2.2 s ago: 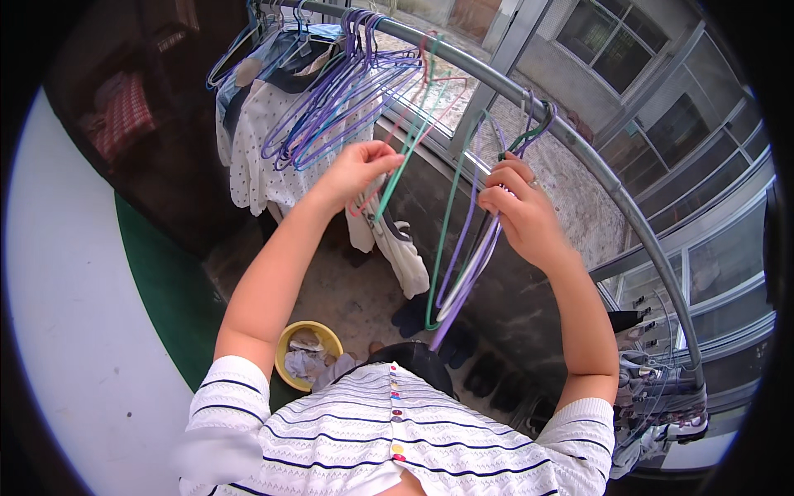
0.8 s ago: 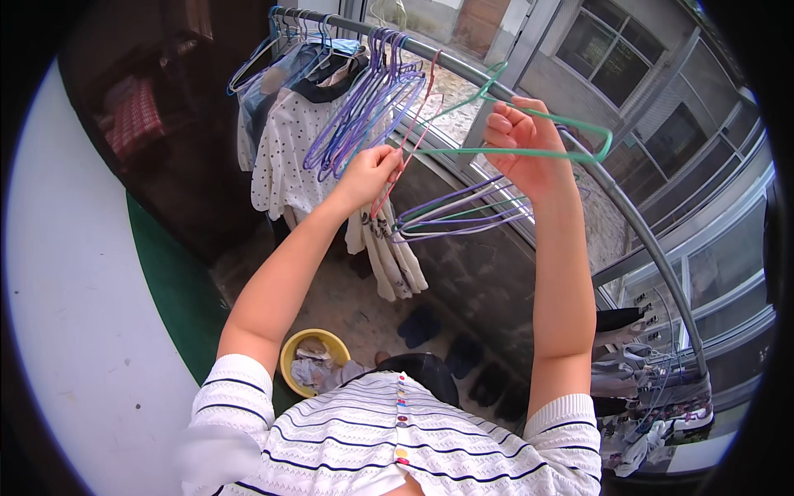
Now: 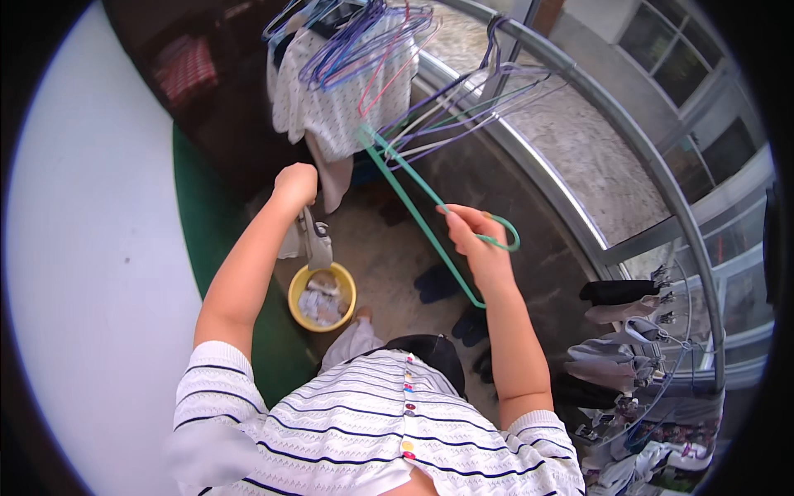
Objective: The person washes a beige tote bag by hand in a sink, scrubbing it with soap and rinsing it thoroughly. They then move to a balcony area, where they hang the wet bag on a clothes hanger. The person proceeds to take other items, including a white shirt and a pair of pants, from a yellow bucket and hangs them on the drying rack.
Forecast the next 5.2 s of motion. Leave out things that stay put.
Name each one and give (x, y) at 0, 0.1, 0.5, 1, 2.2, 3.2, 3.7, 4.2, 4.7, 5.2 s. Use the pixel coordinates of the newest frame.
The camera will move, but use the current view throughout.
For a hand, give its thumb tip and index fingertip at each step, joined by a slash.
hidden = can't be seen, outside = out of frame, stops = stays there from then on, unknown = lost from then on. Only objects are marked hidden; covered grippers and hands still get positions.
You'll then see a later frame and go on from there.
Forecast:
mint green hanger: (434, 223) (447, 235) (466, 253) (444, 269) (479, 288) (471, 292) (466, 263) (511, 302) (542, 301) (548, 188)
cream printed T-shirt with dark collar: (310, 238) (311, 258) (347, 308) (383, 291) (442, 281) (448, 310) (437, 290) (464, 294) (467, 301) (482, 280)
left hand: (310, 206)/(303, 190) (305, 220)/(300, 208) (364, 278)/(360, 270) (407, 293)/(419, 285) (394, 263)/(397, 243) (393, 269)/(389, 262) (369, 247)/(367, 243) (376, 277)/(384, 259) (399, 220)/(404, 207) (476, 277)/(480, 252)
right hand: (453, 217)/(443, 211) (473, 242)/(462, 235) (507, 285)/(495, 281) (484, 288)/(471, 289) (510, 293)/(509, 292) (516, 318)/(513, 308) (548, 309)/(564, 284) (534, 310)/(537, 309) (560, 306)/(559, 309) (562, 174)/(563, 138)

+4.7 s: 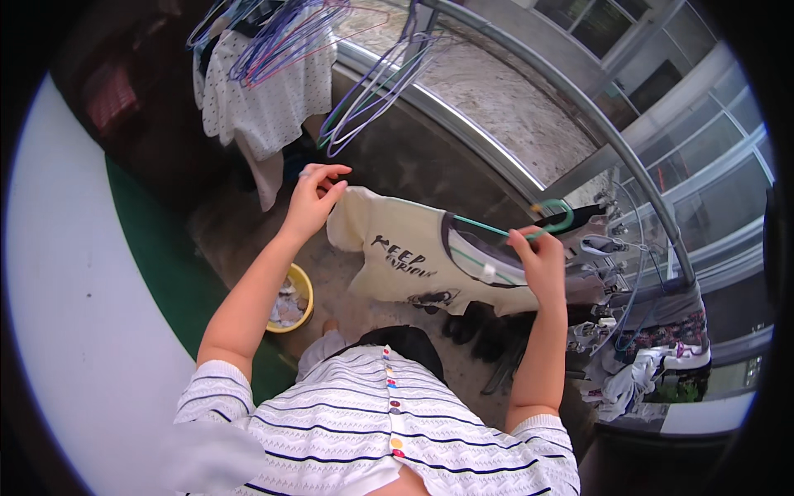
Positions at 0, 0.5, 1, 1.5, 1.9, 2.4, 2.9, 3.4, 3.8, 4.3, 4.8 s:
mint green hanger: (496, 236) (479, 127) (449, 89) (380, 52) (358, 38) (378, 20) stops
cream printed T-shirt with dark collar: (422, 267) (432, 247) (434, 167) (348, 173) (304, 122) (283, 112) stops
pale lavender T-shirt with flower print: (284, 310) (284, 310) (284, 310) (284, 310) (284, 310) (284, 310) (284, 310) (277, 305) (263, 289) (276, 259) (299, 234)
small bunch of purple, white and green hangers: (375, 93) (375, 93) (375, 93) (342, 67) (316, 51) (313, 59) stops
left hand: (345, 188)/(347, 176) (431, 213)/(428, 194) (405, 170)/(417, 132) (335, 126)/(344, 91) (301, 99)/(312, 68) (240, 138)/(239, 127) (299, 314)/(291, 309) (278, 304)/(273, 304) (285, 300)/(278, 293) (284, 318)/(281, 312) (296, 229)/(284, 219)
right hand: (514, 236)/(514, 240) (490, 110)/(485, 83) (461, 68)/(458, 50) (383, 30)/(391, 19) (359, 17)/(357, 11) (381, 63)/(392, 51) (325, 299)/(313, 294) (302, 295)/(292, 289) (288, 279)/(289, 298) (279, 248)/(278, 261) (356, 217)/(349, 196)

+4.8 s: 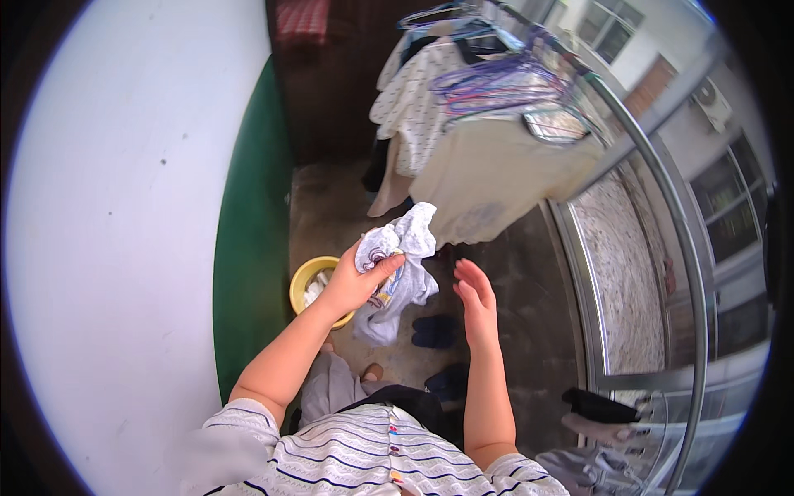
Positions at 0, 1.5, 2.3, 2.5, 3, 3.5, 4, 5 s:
pale lavender T-shirt with flower print: (397, 267) (401, 247) (395, 214) (375, 198) (401, 192) (427, 194) (395, 206) (405, 271)
purple hanger: hidden hidden hidden hidden (516, 98) (507, 102) (509, 106) (544, 295)
pink hanger: (515, 99) (515, 99) (515, 99) (515, 99) (515, 99) (533, 114) (547, 68) hidden
small bunch of purple, white and green hangers: (521, 112) (521, 112) (521, 112) (521, 112) (521, 112) (515, 134) (517, 120) (517, 120)
blue hanger: hidden (491, 103) (491, 103) (497, 101) (499, 100) (510, 122) (492, 104) hidden
left hand: (400, 261)/(394, 244) (365, 132)/(373, 129) (394, 146)/(394, 139) (415, 142)/(412, 133) (472, 113)/(467, 110) (485, 115)/(477, 125) (463, 132)/(452, 130) (481, 252)/(483, 241)
right hand: (452, 287)/(458, 263) (456, 246)/(468, 196) (471, 137)/(476, 130) (517, 90)/(515, 83) (517, 103)/(521, 95) (536, 120)/(536, 108) (520, 54)/(540, 74) (587, 329)/(559, 336)

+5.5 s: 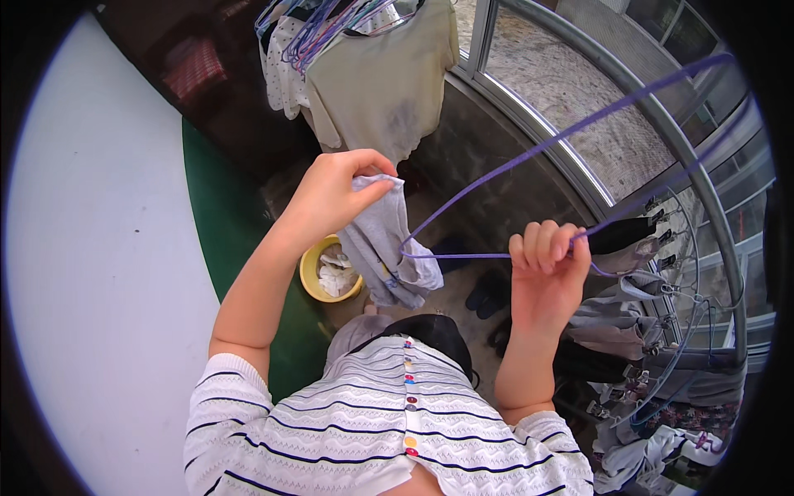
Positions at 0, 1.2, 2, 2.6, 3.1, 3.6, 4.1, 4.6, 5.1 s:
pale lavender T-shirt with flower print: (387, 248) (400, 233) (464, 252) (448, 258) (438, 241) (441, 233) (467, 167) (483, 171) (526, 175)
purple hanger: (571, 192) (420, 203) (463, 211) (451, 208) (411, 182) (459, 155) (482, 71) (490, 79) hidden
left hand: (388, 185)/(386, 177) (318, 173)/(321, 161) (361, 216)/(367, 208) (391, 203)/(395, 199) (343, 176)/(347, 176) (394, 117)/(399, 105) (430, 210)/(413, 155) (379, 192)/(386, 178) (326, 272)/(328, 270)
right hand: (578, 229)/(555, 259) (463, 207)/(456, 219) (484, 195)/(505, 219) (471, 201)/(473, 208) (533, 244)/(536, 243) (484, 224)/(482, 210) (463, 80)/(461, 76) (468, 86)/(467, 78) (342, 241)/(340, 238)

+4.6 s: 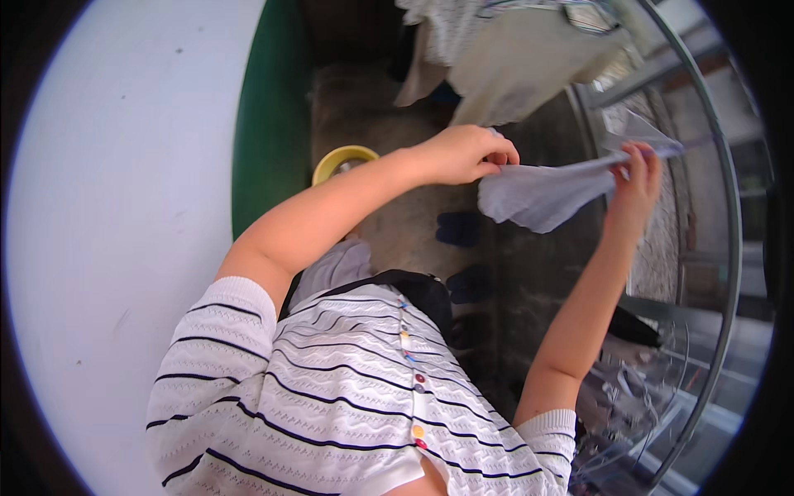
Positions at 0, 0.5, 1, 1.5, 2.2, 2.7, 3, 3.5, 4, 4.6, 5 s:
pale lavender T-shirt with flower print: (552, 192) (583, 130) stops
purple hanger: (645, 154) hidden hidden hidden (668, 142) stops
khaki pants with white pockets: hidden (351, 159) (362, 172) (347, 158) (324, 67) (378, 44) (407, 57) (404, 38) (372, 36) (386, 5) (400, 23)
left hand: (493, 169)/(509, 161) (349, 189)/(351, 188) (359, 205)/(358, 203) (346, 180)/(348, 189) (325, 48)/(326, 43) (329, 12)/(358, 7) (312, 14)/(357, 22) outside outside outside outside
right hand: (634, 150)/(635, 142) (414, 185)/(415, 181) (370, 187)/(379, 176) (361, 176)/(357, 177) (378, 103)/(375, 90) (384, 50)/(403, 36) (453, 37)/(434, 26) (392, 104)/(390, 80) (413, 48)/(427, 19) (468, 20)/outside (434, 6)/outside

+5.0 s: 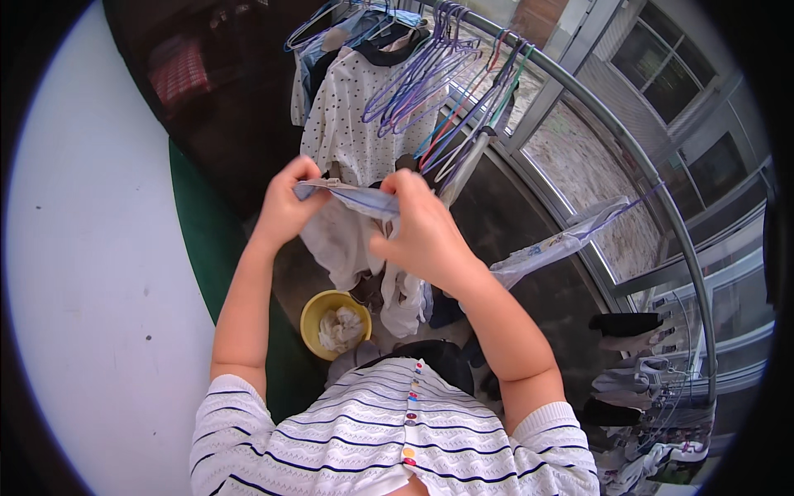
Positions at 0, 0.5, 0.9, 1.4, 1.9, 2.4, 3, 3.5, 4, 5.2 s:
khaki pants with white pockets: (362, 248) (359, 250) (349, 243) (350, 233) (348, 222) (355, 246) (329, 329) (295, 313) (325, 310) (312, 316)
pink hanger: (462, 114) (462, 114) (462, 131) (441, 78) (444, 145) (427, 216) (481, 207) (336, 290) (364, 279) (382, 237)
blue hanger: (449, 122) (449, 122) (452, 123) (419, 99) (425, 97) stops
left hand: (330, 198)/(321, 190) (352, 200)/(361, 191) (349, 205)/(355, 195) (348, 202)/(357, 190) (342, 187)/(354, 178) (339, 182)/(341, 172) (273, 248)/(276, 242) (254, 244)/(257, 246) (275, 276)/(264, 278) (267, 293)/(260, 292)
right hand: (389, 222)/(393, 197) (439, 104)/(453, 104) (476, 92)/(491, 89) (451, 49)/(444, 63) (450, 157)/(447, 134) (402, 278)/(400, 287) (399, 255)/(394, 264) (315, 280)/(314, 287) (387, 235)/(372, 239) (365, 220)/(352, 207)

